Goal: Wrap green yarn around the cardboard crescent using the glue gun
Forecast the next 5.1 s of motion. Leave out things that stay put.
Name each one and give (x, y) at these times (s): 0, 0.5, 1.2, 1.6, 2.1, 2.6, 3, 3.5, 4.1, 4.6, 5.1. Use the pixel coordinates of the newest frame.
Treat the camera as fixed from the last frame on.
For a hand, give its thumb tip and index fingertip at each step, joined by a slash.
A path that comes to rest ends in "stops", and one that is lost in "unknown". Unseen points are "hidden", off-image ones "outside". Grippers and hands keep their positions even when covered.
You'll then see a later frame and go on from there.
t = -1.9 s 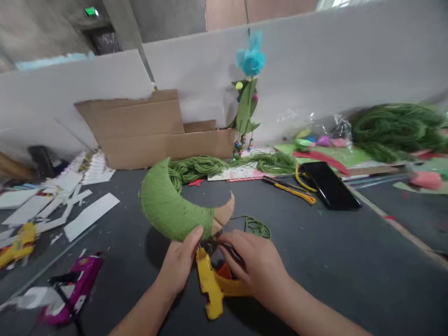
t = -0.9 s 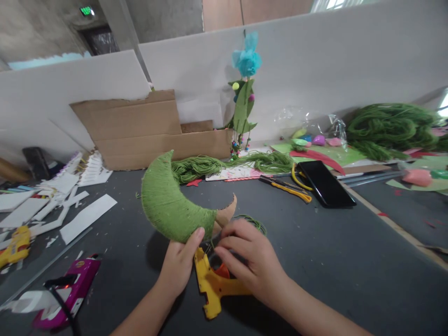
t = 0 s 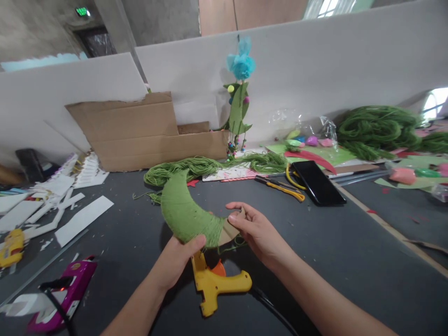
yarn-wrapped cardboard crescent: (186, 217) (180, 225) (195, 207) (198, 209) (184, 222) (181, 222) (182, 220) (167, 200) (165, 191) (168, 197) (168, 200)
yellow glue gun with orange trigger: (211, 281) (211, 281) (211, 281) (211, 281) (211, 281) (211, 281) (211, 281) (211, 281) (211, 279) (233, 230) (234, 234)
loose green yarn strand: (232, 245) (245, 224) (240, 219) (242, 221) (245, 223) (247, 222) (247, 224) (240, 228) (243, 220) stops
left hand: (206, 237)/(210, 215) (202, 233)/(203, 228) (201, 225)/(205, 216) (205, 228)/(204, 210) (204, 253)/(203, 214) (206, 256)/(203, 217) (212, 249)/(206, 221) (193, 228)/(189, 205) (189, 215)/(190, 203) (192, 223)/(191, 207) (193, 225)/(188, 202)
right hand: (230, 215)/(229, 206) (218, 226)/(214, 223) (219, 236)/(218, 240) (219, 239)/(214, 244) (218, 252)/(215, 258) (222, 249)/(222, 254) (218, 247)/(219, 251) (235, 223)/(229, 221) (226, 286)/(218, 280) (227, 242)/(230, 241) (224, 240)/(235, 248)

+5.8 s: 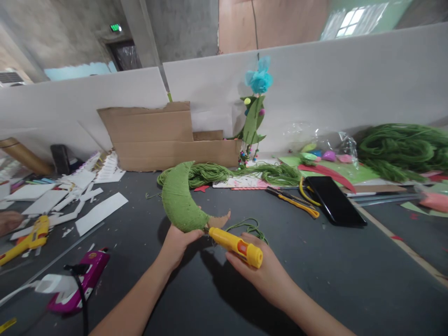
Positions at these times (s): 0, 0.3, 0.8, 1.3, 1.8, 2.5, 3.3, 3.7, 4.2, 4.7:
yarn-wrapped cardboard crescent: (181, 203) (180, 203) (181, 204) (165, 198) (198, 215) (208, 209) (211, 210) (223, 207) (225, 207) (227, 207)
yellow glue gun with orange trigger: (239, 246) (237, 247) (238, 247) (213, 293) (212, 303) stops
left hand: (204, 230)/(201, 209) (204, 230)/(200, 209) (205, 231)/(200, 209) (193, 219)/(194, 209) (213, 245)/(211, 228) (212, 242)/(210, 223) (214, 245)/(213, 221) (218, 241)/(215, 238) (215, 238)/(210, 238) (212, 234)/(211, 236)

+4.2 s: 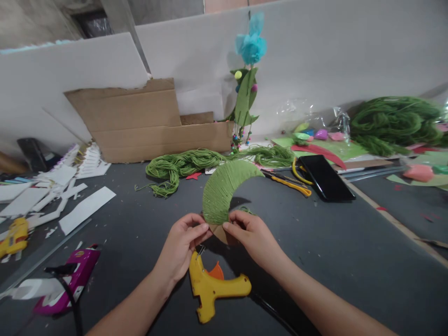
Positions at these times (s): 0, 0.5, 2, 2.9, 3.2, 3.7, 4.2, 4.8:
yarn-wrapped cardboard crescent: (218, 192) (220, 193) (230, 204) (219, 191) (217, 190) (214, 190) (218, 192) (215, 186)
loose green yarn strand: (244, 212) (250, 215) (227, 236) (258, 216) (253, 215) (250, 215) (240, 226) (240, 223)
left hand: (209, 225)/(204, 225) (205, 221)/(205, 223) (203, 220)/(205, 231) (209, 223)/(207, 227) (206, 221)/(205, 225) (205, 217)/(201, 227) (208, 218)/(205, 224) (204, 218)/(201, 225)
right hand: (226, 224)/(232, 231) (222, 225)/(227, 228) (224, 219)/(233, 229) (224, 225)/(221, 217) (223, 229)/(222, 230) (223, 226)/(221, 228) (225, 226)/(224, 232) (223, 226)/(220, 230)

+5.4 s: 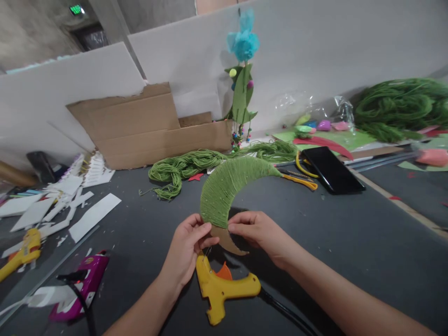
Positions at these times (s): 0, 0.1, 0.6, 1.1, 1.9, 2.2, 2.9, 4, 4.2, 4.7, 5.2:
yarn-wrapped cardboard crescent: (220, 189) (219, 190) (230, 210) (196, 204) (206, 199) (203, 195) (208, 198) (182, 212) (173, 212) (170, 219) (176, 219)
loose green yarn strand: (236, 221) (237, 222) (245, 225) (256, 228) (260, 235) (258, 229) (251, 225) (258, 217) (258, 217) (259, 217) (253, 232)
left hand: (212, 223)/(212, 223) (211, 222)/(211, 224) (212, 226)/(216, 223) (211, 226)/(217, 232) (200, 210)/(192, 209) (202, 209)/(194, 195) (207, 214)/(202, 203) (216, 237)/(205, 203) (212, 226)/(201, 199) (218, 232)/(204, 204) (221, 238)/(225, 237)
right hand: (227, 227)/(228, 231) (227, 226)/(228, 230) (234, 218)/(226, 222) (222, 235)/(218, 261) (242, 217)/(245, 224) (251, 215)/(241, 207) (236, 224)/(238, 231) (235, 244)/(229, 240) (234, 234)/(230, 233) (235, 236)/(230, 240) (240, 229)/(236, 237)

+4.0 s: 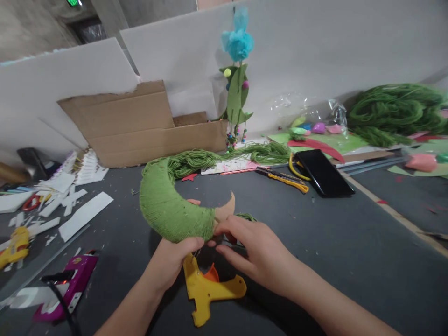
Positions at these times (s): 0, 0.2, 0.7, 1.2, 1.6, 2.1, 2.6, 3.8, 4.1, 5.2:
yarn-wrapped cardboard crescent: (169, 213) (160, 213) (156, 220) (163, 220) (179, 213) (186, 212) (193, 199) (176, 185) (174, 180) (172, 181)
yellow glue gun with orange trigger: (204, 289) (204, 289) (204, 289) (204, 289) (204, 289) (204, 289) (204, 289) (204, 289) (196, 288) (230, 230)
loose green yarn strand: (245, 219) (246, 219) (247, 220) (241, 234) (241, 235) (237, 226) (239, 228) (212, 222) (240, 225) (240, 225)
left hand: (203, 239)/(194, 205) (199, 228)/(191, 200) (205, 234)/(192, 206) (208, 240)/(212, 238) (207, 245)/(213, 238) (207, 249)/(212, 241) (212, 240)/(212, 236) (191, 214)/(185, 227) (188, 209)/(183, 219) (189, 213)/(184, 229)
right hand: (220, 246)/(215, 242) (221, 236)/(217, 235) (221, 238)/(216, 242) (227, 231)/(222, 239) (226, 230)/(226, 232) (231, 226)/(225, 224) (229, 228)/(226, 232) (224, 237)/(216, 230) (208, 298)/(206, 285) (218, 234)/(228, 241)

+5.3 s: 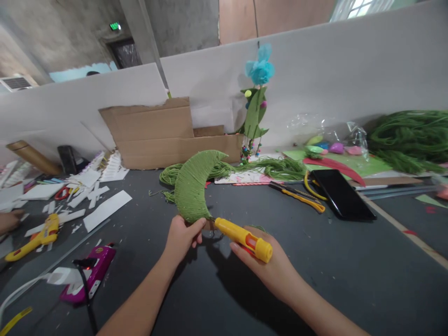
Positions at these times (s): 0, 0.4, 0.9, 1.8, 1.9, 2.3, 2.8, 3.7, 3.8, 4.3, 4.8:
yarn-wrapped cardboard crescent: (190, 188) (191, 188) (175, 185) (214, 204) (214, 204) (213, 204) (213, 199) (205, 217) (199, 215) stops
yellow glue gun with orange trigger: (245, 240) (244, 238) (216, 292) (215, 299) stops
loose green yarn strand: (258, 230) (258, 230) (258, 230) (242, 245) (242, 242) (240, 243) (243, 246) (271, 235) (270, 234) (265, 232) (261, 231)
left hand: (205, 219)/(199, 232) (205, 219)/(200, 236) (191, 210)/(187, 224) (216, 239)/(211, 242) (217, 240)/(211, 243) (217, 240)/(210, 245) (222, 245)/(224, 244) (223, 235)/(223, 226) (222, 237)/(223, 227) (220, 234)/(228, 266) (218, 241)/(225, 275)
right hand: (233, 242)/(243, 251) (232, 240)/(241, 249) (227, 301)/(224, 286) (236, 235)/(237, 240) (237, 236)/(239, 241) (238, 239)/(239, 244) (234, 243)/(232, 247) (230, 247)/(233, 253) (231, 249)/(233, 255) (232, 249)/(231, 257) (231, 248)/(232, 253)

